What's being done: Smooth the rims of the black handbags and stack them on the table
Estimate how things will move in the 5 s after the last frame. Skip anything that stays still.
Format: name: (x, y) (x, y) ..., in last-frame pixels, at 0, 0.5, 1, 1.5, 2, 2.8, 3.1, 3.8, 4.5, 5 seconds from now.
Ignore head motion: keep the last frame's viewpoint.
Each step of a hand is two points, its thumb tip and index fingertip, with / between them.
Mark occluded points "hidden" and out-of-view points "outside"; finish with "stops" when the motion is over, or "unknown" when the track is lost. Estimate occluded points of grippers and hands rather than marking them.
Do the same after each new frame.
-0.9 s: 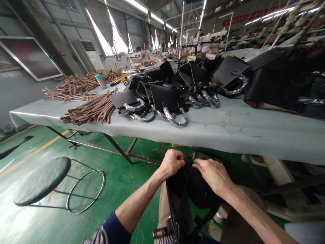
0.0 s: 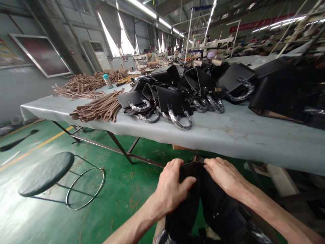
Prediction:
black handbag with plastic-wrapped handles: (206, 200) (208, 207) (212, 212) (213, 214) (211, 213) (214, 212) (210, 215) (209, 218) (202, 203) (207, 208)
left hand: (193, 178)/(186, 165) (177, 180)/(183, 177) (194, 181)/(200, 174) (194, 176)/(195, 177) (193, 172)/(191, 176) (192, 173)/(199, 174) (190, 177)/(195, 177) (192, 178)/(194, 172) (172, 186)/(174, 168) (187, 179)/(184, 177)
right hand: (206, 165)/(206, 170) (214, 174)/(215, 181) (214, 174)/(214, 181) (213, 175)/(214, 183) (213, 176)/(218, 187) (209, 176)/(214, 185) (204, 180)/(204, 183) (194, 178)/(196, 179) (197, 171)/(202, 177) (199, 174)/(203, 180)

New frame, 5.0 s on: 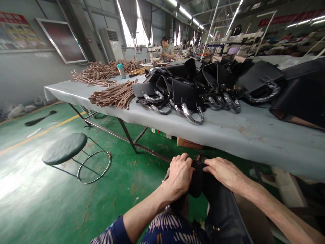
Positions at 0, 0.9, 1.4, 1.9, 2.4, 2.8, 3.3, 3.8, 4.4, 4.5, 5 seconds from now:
black handbag with plastic-wrapped handles: (211, 198) (211, 198) (210, 196) (201, 190) (187, 174) (189, 201) (192, 210) (193, 210) (196, 217) (197, 219) (197, 221)
left hand: (193, 171)/(190, 168) (189, 162)/(191, 162) (190, 163)/(195, 164) (186, 171)/(188, 161) (169, 156)/(172, 152) (173, 173)/(175, 173) (177, 180)/(179, 179) (178, 181)/(178, 180) (181, 180)/(172, 189) (181, 182)/(171, 190) (184, 182)/(171, 190)
right hand: (206, 168)/(209, 174) (205, 169)/(210, 176) (203, 168)/(207, 172) (192, 162)/(193, 167) (191, 151)/(195, 158) (196, 176)/(198, 184) (199, 182)/(194, 186) (200, 186)/(194, 186) (201, 188)/(207, 197) (201, 189)/(204, 199) (196, 190)/(202, 202)

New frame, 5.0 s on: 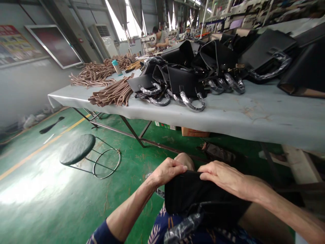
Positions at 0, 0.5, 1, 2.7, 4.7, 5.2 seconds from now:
black handbag with plastic-wrapped handles: (202, 202) (197, 200) (197, 201) (194, 193) (198, 179) (213, 172)
left hand: (188, 168)/(176, 176) (174, 158)/(180, 166) (182, 175)/(183, 172) (198, 169)/(199, 175) unknown
right hand: (200, 175)/(207, 185) (189, 169)/(197, 182) (187, 170)/(198, 182) (215, 175)/(214, 182) (210, 197)/(204, 182) (240, 191)/(223, 166)

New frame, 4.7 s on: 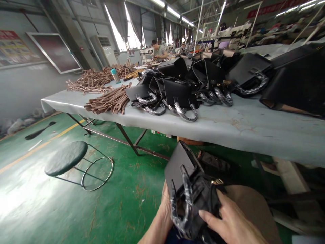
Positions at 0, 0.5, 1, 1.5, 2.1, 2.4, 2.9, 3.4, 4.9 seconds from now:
black handbag with plastic-wrapped handles: (192, 190) (206, 182) (194, 192) (196, 190) (196, 189) (197, 192) (194, 192) (194, 188) (190, 188)
right hand: (204, 209)/(198, 193) (231, 201)/(215, 175) (217, 206)/(202, 177) (218, 205)/(203, 181) (218, 195)/(205, 174) (216, 200)/(201, 176) (218, 202)/(198, 178) (227, 199)/(211, 170) (206, 169)/(206, 175)

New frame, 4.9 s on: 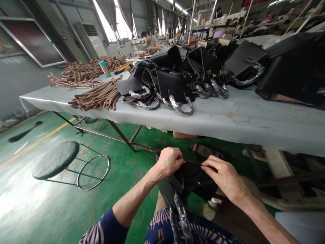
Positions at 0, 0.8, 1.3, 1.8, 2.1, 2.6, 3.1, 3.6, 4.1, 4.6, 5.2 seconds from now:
black handbag with plastic-wrapped handles: (187, 184) (183, 186) (191, 186) (190, 189) (191, 190) (193, 191) (194, 192) (192, 191) (193, 192) (192, 192) (192, 190)
left hand: (184, 162)/(182, 163) (183, 162)/(183, 164) (165, 169)/(172, 150) (170, 168)/(181, 161) (175, 168)/(179, 164) (175, 160)/(174, 163) (177, 162)/(176, 164) (177, 161)/(175, 163) (178, 160)/(175, 163) (178, 159)/(176, 162) (182, 163)/(172, 144)
right hand: (202, 165)/(203, 170) (191, 162)/(191, 166) (200, 164)/(199, 168) (200, 172)/(197, 174) (201, 170)/(198, 176) (200, 172)/(199, 174) (191, 167)/(192, 170) (189, 163)/(192, 169) (189, 162)/(192, 169) (188, 163)/(192, 169) (185, 157)/(188, 162)

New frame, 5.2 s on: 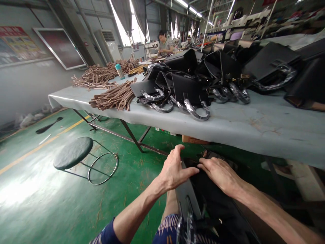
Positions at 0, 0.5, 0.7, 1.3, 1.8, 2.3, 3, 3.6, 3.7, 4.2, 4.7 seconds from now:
black handbag with plastic-wrapped handles: (207, 200) (205, 195) (206, 195) (207, 195) (207, 196) (202, 196) (200, 197) (188, 169) (183, 165) (198, 206) (196, 204)
left hand: (197, 170)/(186, 149) (186, 171)/(190, 153) (186, 166)/(191, 163) (186, 159)/(187, 160) (185, 158)/(190, 154) (181, 159)/(186, 154) (183, 158)/(185, 153) (174, 163)/(172, 152) (168, 159)/(170, 150) (177, 194)/(183, 180) (176, 175)/(179, 173)
right hand: (199, 164)/(202, 169) (200, 159)/(205, 164) (201, 161)/(205, 165) (201, 163)/(206, 169) (200, 163)/(204, 170) (190, 161)/(192, 165) (188, 159)/(184, 157) (186, 136)/(188, 140) (189, 138)/(193, 143) (211, 183)/(214, 190) (208, 180)/(213, 188)

